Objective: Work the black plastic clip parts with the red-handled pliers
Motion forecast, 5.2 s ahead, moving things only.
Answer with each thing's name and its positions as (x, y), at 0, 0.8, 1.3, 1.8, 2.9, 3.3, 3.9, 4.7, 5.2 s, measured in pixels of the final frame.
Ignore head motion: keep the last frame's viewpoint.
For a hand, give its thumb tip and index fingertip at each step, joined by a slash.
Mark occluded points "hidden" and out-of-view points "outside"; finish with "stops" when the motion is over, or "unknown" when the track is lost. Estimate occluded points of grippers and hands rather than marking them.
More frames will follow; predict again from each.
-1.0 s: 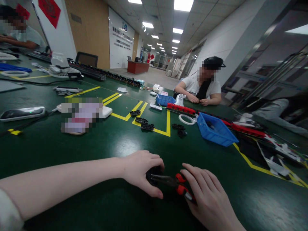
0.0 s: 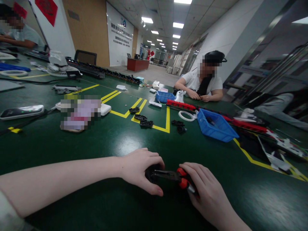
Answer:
left hand: (163, 198)/(162, 171) (162, 197)/(162, 170) (162, 194)/(161, 172) (159, 202)/(159, 172) (157, 196)/(162, 170) (160, 195)/(161, 170) (158, 197)/(162, 169) (159, 194)/(162, 167) (158, 192)/(169, 157)
right hand: (194, 183)/(179, 166) (192, 183)/(180, 170) (195, 182)/(182, 168) (191, 177)/(183, 163) (188, 183)/(180, 171) (190, 183)/(181, 171) (187, 185)/(180, 172) (190, 181)/(182, 171) unknown

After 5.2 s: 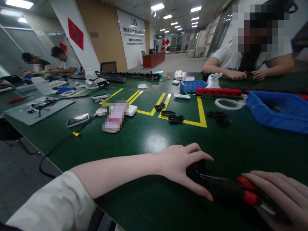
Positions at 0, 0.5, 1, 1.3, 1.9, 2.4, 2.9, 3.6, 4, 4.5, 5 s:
red-handled pliers: (240, 190) (243, 190) (244, 188) (243, 187) (243, 186) (245, 186) (246, 186) (245, 186) (243, 188) (244, 188) (245, 189)
left hand: (210, 202)/(215, 160) (205, 196)/(196, 165) (207, 192)/(195, 170) (208, 192)/(195, 169) (207, 191)/(199, 168) (208, 193)/(198, 171) (209, 195)/(198, 172) (207, 195)/(198, 171) (206, 196)/(198, 171) (206, 195)/(198, 171) (206, 193)/(197, 171)

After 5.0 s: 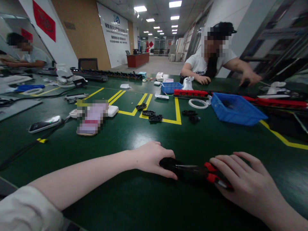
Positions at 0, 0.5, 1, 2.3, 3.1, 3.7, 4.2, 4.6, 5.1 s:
right hand: (219, 171)/(209, 162) (216, 173)/(209, 162) (218, 174)/(210, 163) (216, 173)/(209, 162) (215, 174)/(208, 162) (215, 172)/(208, 162) (213, 176)/(206, 162) (211, 176)/(204, 164) (211, 179)/(203, 168)

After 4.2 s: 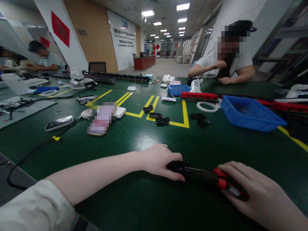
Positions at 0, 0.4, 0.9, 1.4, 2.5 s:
right hand: (224, 184)/(216, 169) (222, 184)/(215, 171) (222, 188)/(213, 175) (222, 189)/(213, 175) (221, 184)/(219, 167)

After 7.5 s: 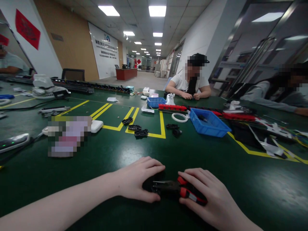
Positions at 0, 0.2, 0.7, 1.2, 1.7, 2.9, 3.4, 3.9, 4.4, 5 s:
red-handled pliers: (179, 187) (177, 189) (178, 193) (176, 193) (177, 191) stops
left hand: (156, 199)/(168, 167) (156, 197)/(167, 168) (156, 209)/(161, 179) (157, 214)/(157, 181) (158, 209)/(158, 183) (159, 211)/(156, 183) (157, 210)/(156, 184) (157, 209)/(157, 183) (160, 213)/(157, 184) (157, 206)/(158, 181)
right hand: (183, 194)/(178, 173) (181, 194)/(178, 176) (180, 200)/(177, 177) (176, 201)/(177, 182) (177, 199)/(178, 181) (177, 199)/(177, 182) (177, 200)/(177, 182) (177, 201)/(176, 185) (179, 196)/(179, 181) (178, 200)/(178, 181)

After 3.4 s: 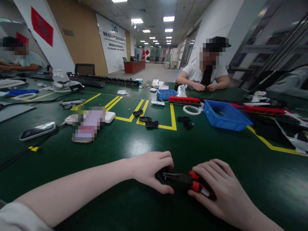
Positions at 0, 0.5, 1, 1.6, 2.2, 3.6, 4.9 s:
red-handled pliers: (190, 180) (190, 181) (191, 180) (190, 180) (190, 181) (197, 175) (198, 174)
left hand: (170, 195)/(169, 172) (171, 194)/(169, 171) (173, 197)/(170, 172) (170, 191)/(170, 169) (170, 197)/(168, 172) (171, 182)/(170, 163) (171, 181)/(166, 166)
right hand: (190, 188)/(190, 172) (190, 189)/(189, 175) (192, 185)/(193, 171) (190, 188)/(191, 172) (192, 187)/(193, 171) (197, 183)/(198, 168) (205, 184)/(199, 166)

